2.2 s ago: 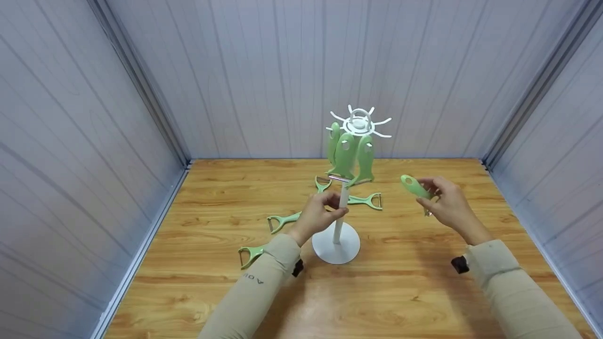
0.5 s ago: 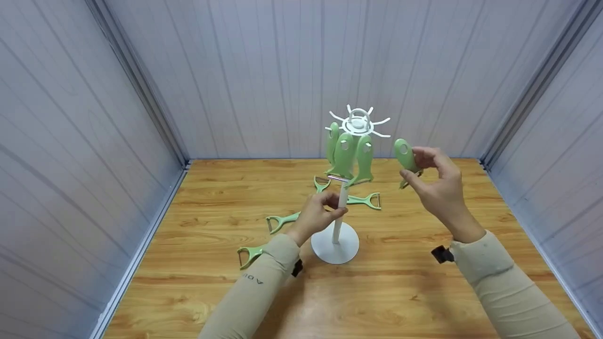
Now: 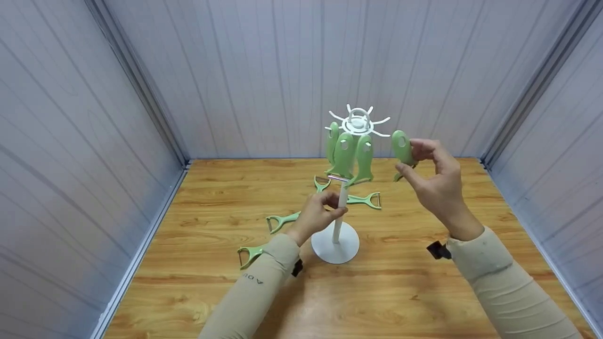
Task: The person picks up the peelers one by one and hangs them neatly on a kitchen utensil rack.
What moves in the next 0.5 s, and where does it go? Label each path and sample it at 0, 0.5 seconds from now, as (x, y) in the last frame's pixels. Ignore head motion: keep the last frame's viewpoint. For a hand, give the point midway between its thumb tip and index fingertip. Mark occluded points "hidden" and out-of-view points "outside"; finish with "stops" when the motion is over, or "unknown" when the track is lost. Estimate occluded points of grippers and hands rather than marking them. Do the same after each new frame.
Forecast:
green vegetable peeler: (403, 153) (389, 148)
right hand: (400, 154) (386, 149)

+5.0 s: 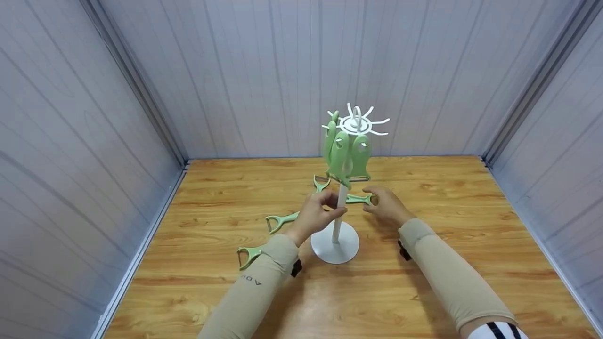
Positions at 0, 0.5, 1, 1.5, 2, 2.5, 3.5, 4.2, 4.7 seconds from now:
mint green vegetable peeler: (362, 200) (362, 199) (361, 201) (362, 212) (362, 206) (368, 201) (380, 184) (387, 169) (390, 163)
right hand: (360, 196) (360, 201) (361, 203) (363, 211) (363, 209) (369, 204) (378, 187) (386, 172) (388, 167)

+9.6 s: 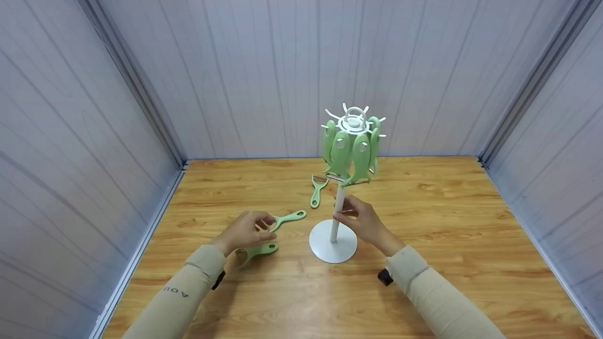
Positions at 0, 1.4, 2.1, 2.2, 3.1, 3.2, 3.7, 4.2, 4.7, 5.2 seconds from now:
light green vegetable peeler: (257, 251) (262, 250) (264, 225) (264, 222) (280, 191) (281, 187) (289, 173) (294, 157) (304, 140) (309, 124)
left hand: (273, 228) (257, 251) (259, 227) (260, 224) (277, 193) (279, 189) (285, 176) (290, 161) (298, 145) (301, 129)

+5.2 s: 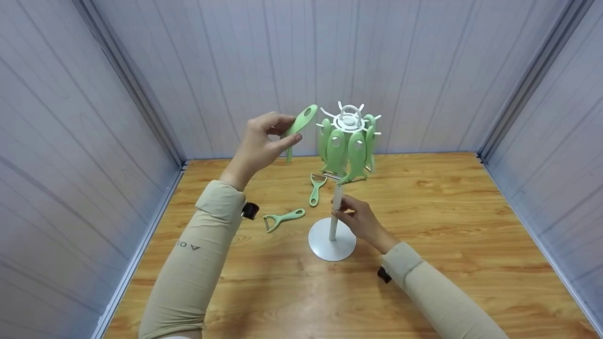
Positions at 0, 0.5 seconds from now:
light green vegetable peeler: (300, 123) (312, 120)
left hand: (297, 128) (309, 125)

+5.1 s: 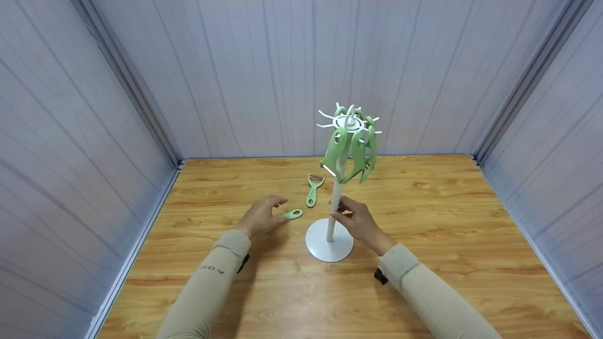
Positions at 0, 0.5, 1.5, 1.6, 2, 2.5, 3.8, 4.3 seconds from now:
mint green vegetable peeler: (290, 216) (287, 216) (285, 217) (285, 217) (287, 209) (291, 198) (293, 165) (295, 148)
left hand: (286, 208) (282, 214) (276, 222) (276, 222) (281, 212) (286, 203) (286, 170) (288, 153)

